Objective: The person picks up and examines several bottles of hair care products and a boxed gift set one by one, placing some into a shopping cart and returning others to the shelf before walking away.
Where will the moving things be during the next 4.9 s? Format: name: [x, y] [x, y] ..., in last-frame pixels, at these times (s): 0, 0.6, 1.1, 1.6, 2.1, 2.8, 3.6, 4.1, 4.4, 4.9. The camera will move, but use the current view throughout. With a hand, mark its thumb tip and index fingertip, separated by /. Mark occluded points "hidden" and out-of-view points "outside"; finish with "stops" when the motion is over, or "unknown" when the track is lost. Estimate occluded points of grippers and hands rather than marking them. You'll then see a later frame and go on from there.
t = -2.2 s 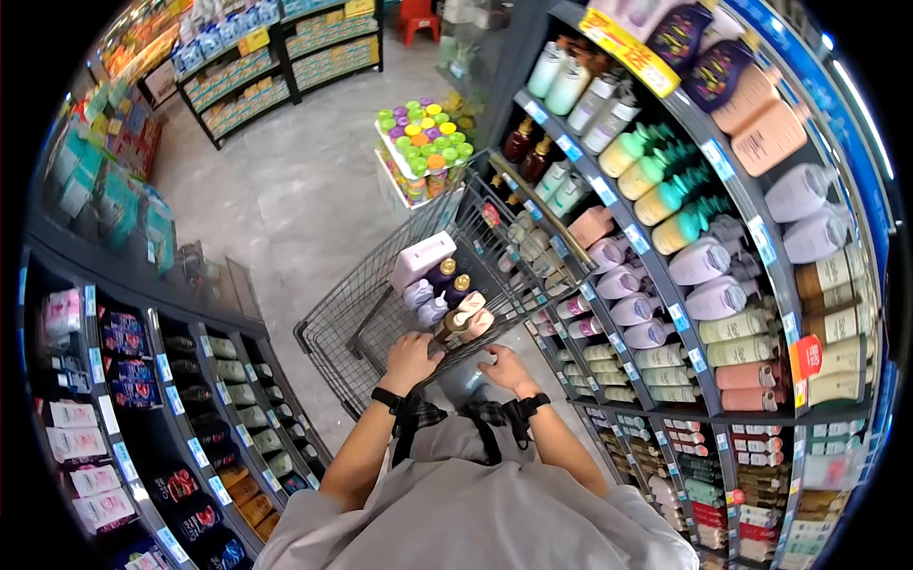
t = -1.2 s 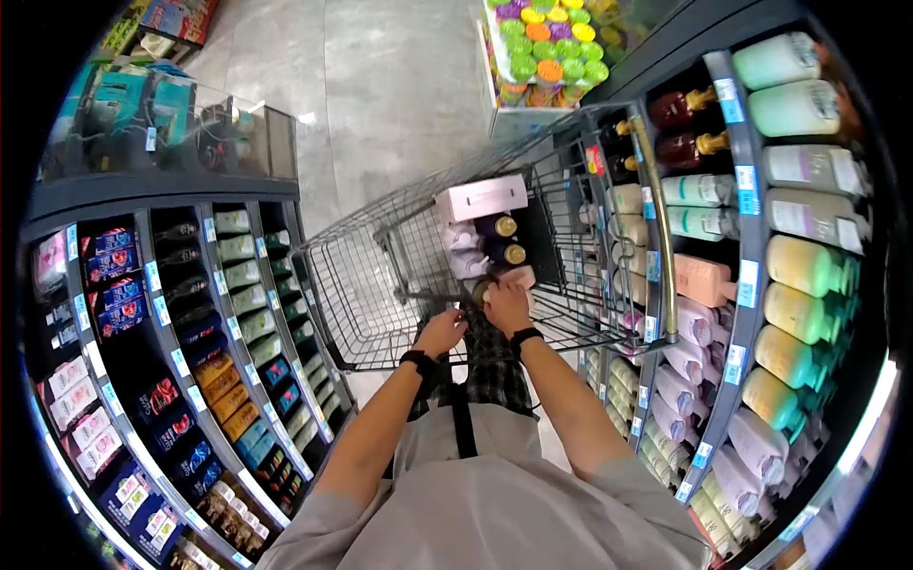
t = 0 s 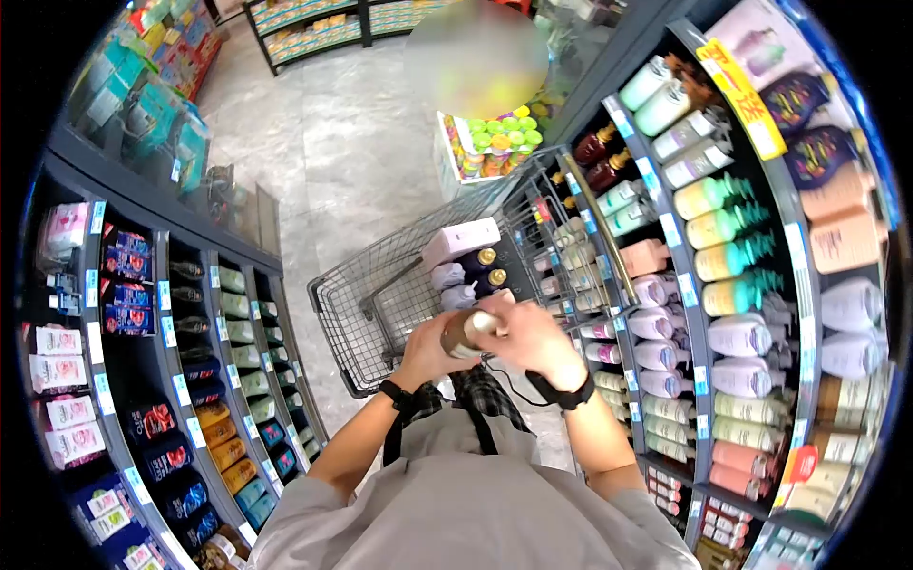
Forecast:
brown Spes pump bottle: [466, 333] [555, 367] [711, 434] [803, 436] [860, 414] [849, 414] stops
left hand: [477, 355]/[462, 311] [568, 382]/[573, 347] [702, 467]/[718, 419] [782, 470]/[799, 446] [849, 436]/[861, 410] [843, 432]/[859, 393] [701, 433]/[716, 403] [599, 414]/[605, 383] [501, 361]/[493, 326] [444, 337]/[431, 317]
right hand: [476, 334]/[489, 307] [539, 416]/[555, 376] [688, 469]/[717, 440] [785, 463]/[815, 466] [824, 437]/[840, 442] [815, 432]/[830, 437] [673, 444]/[692, 433] [592, 414]/[609, 389] [534, 389]/[547, 365] [491, 330]/[492, 319]

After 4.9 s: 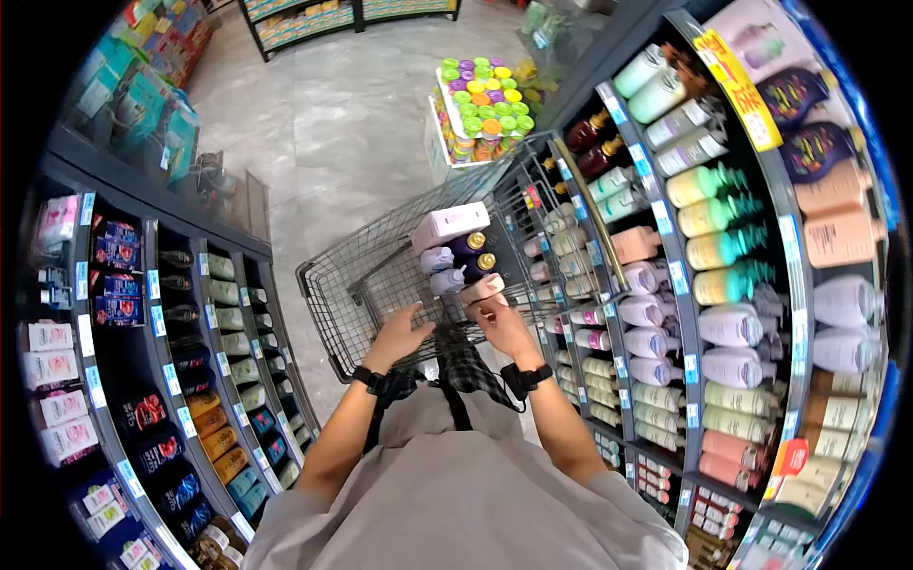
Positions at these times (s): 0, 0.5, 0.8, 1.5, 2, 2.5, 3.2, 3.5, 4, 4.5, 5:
lavender pump bottle: [447, 281] [447, 281] [449, 280] [447, 278] [445, 293] [441, 341] [561, 388] [642, 421] [749, 446] [840, 392] [848, 362]
left hand: [432, 321]/[419, 301] [453, 289]/[445, 282] [446, 285]/[445, 274] [437, 287]/[438, 278] [442, 316]/[431, 283] [433, 370]/[429, 325] [554, 404]/[564, 366] [637, 443]/[650, 404] [735, 461]/[760, 421] [823, 405]/[847, 369] [845, 362]/[858, 335]
right hand: [479, 314]/[481, 303] [458, 281]/[464, 287] [459, 287]/[454, 286] [448, 279]/[456, 280] [458, 292]/[467, 291] [466, 331]/[472, 319] [565, 424]/[578, 385] [636, 455]/[652, 422] [728, 480]/[754, 457] [818, 420]/[838, 425] [835, 388]/[852, 394]

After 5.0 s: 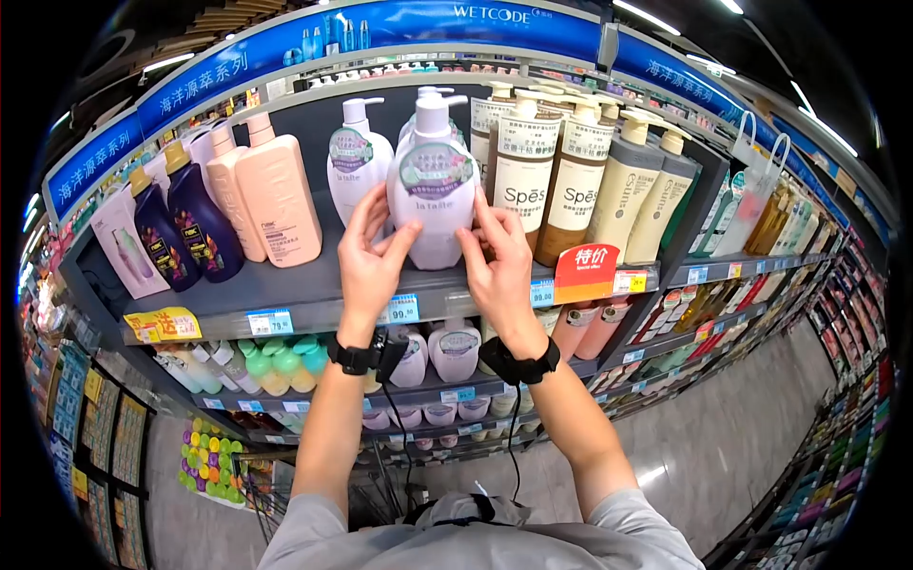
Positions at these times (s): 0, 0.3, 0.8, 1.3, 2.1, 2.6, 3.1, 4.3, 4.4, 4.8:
lavender pump bottle: [340, 568] [340, 568] [340, 568] [340, 568] [340, 568] [340, 568] [340, 568] outside outside outside
left hand: [417, 219]/[385, 180] [428, 219]/[397, 183] [433, 248]/[399, 210] [444, 455]/[424, 437] outside outside outside outside outside outside
right hand: [462, 232]/[477, 183] [452, 254]/[491, 199] [477, 315]/[496, 261] [474, 464]/[469, 437] outside outside [341, 568]/[332, 559] outside outside outside

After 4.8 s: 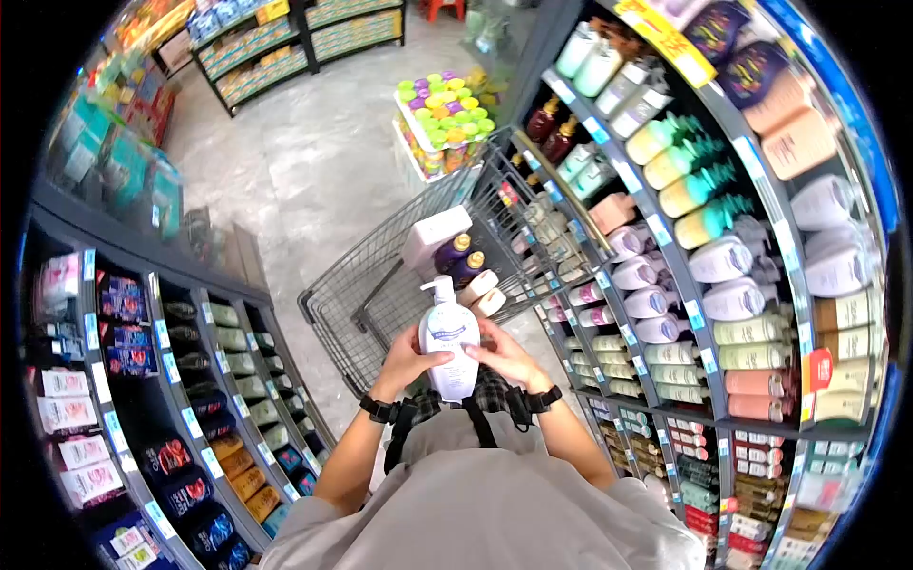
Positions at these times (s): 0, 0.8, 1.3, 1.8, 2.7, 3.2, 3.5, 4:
lavender pump bottle: [449, 345] [687, 357] [775, 299] [820, 212] [817, 214] [818, 204] stops
left hand: [449, 350]/[442, 324] [673, 382]/[676, 341] [763, 324]/[778, 277] [811, 220]/[822, 188] [813, 220]/[814, 189] [686, 281]/[699, 261] [499, 349]/[497, 320] [415, 394]/[410, 363]
right hand: [466, 347]/[466, 318] [689, 385]/[698, 362] [772, 334]/[806, 321] [824, 236]/[850, 249] [801, 234]/[829, 244] [706, 303]/[719, 289] [608, 336]/[613, 317] [532, 343]/[533, 297]

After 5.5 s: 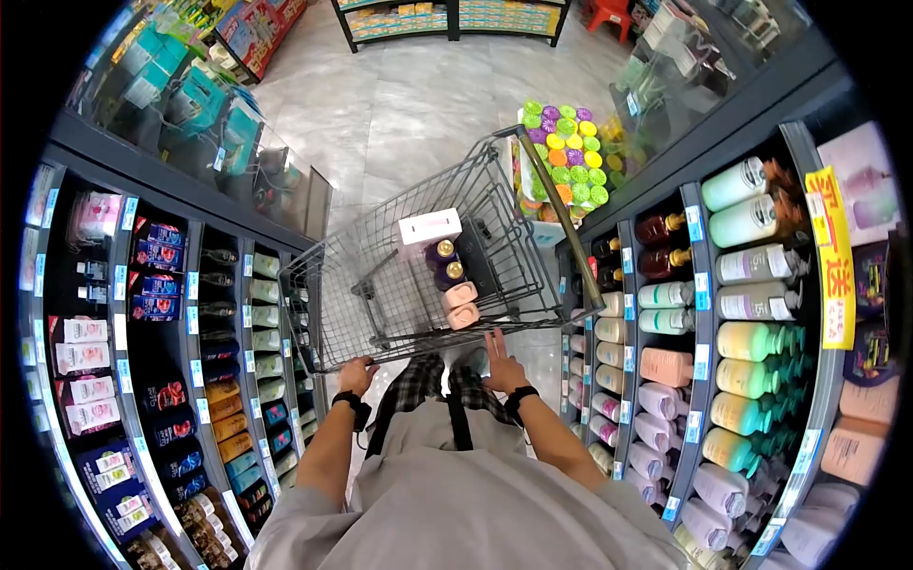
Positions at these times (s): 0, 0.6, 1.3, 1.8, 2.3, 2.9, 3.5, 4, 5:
peach pump bottle: [462, 316] [462, 316] [462, 316] [451, 295] [444, 292] [432, 258] [454, 270] [577, 335] [843, 451]
wire shopping cart: [425, 264] [384, 223] [385, 187] [404, 187] stops
left hand: [380, 365]/[370, 357] [351, 310]/[341, 312] [345, 266]/[337, 263] [393, 232]/[388, 234] [407, 222]/[402, 220] [406, 211]/[404, 181] [411, 234]/[424, 219] [600, 410]/[627, 354] [826, 491]/[846, 468]
right hand: [486, 379]/[488, 329] [452, 329]/[457, 277] [445, 231]/[450, 231] [434, 236]/[435, 232] [422, 236]/[426, 240] [392, 196]/[398, 188] [393, 286]/[437, 248] [567, 419]/[606, 396] unknown

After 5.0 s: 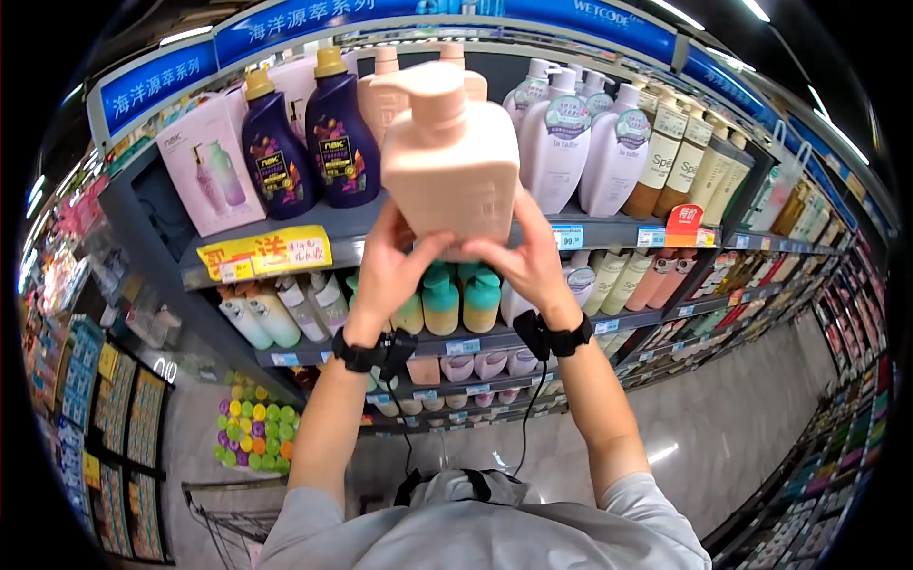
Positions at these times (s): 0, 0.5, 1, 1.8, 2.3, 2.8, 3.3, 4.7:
peach pump bottle: [449, 164] [459, 135] [472, 138] [484, 148] [484, 148] [484, 148] [484, 148] hidden
left hand: [447, 229]/[428, 192] [454, 171]/[436, 146] [456, 189]/[437, 142] [466, 352]/[450, 335] [401, 510]/[389, 503] outside outside outside
right hand: [463, 246]/[503, 158] [467, 180]/[503, 139] [481, 203]/[503, 166] [510, 393]/[510, 372] [447, 512]/[435, 500] outside outside/[300, 563] [310, 569]/[305, 568]

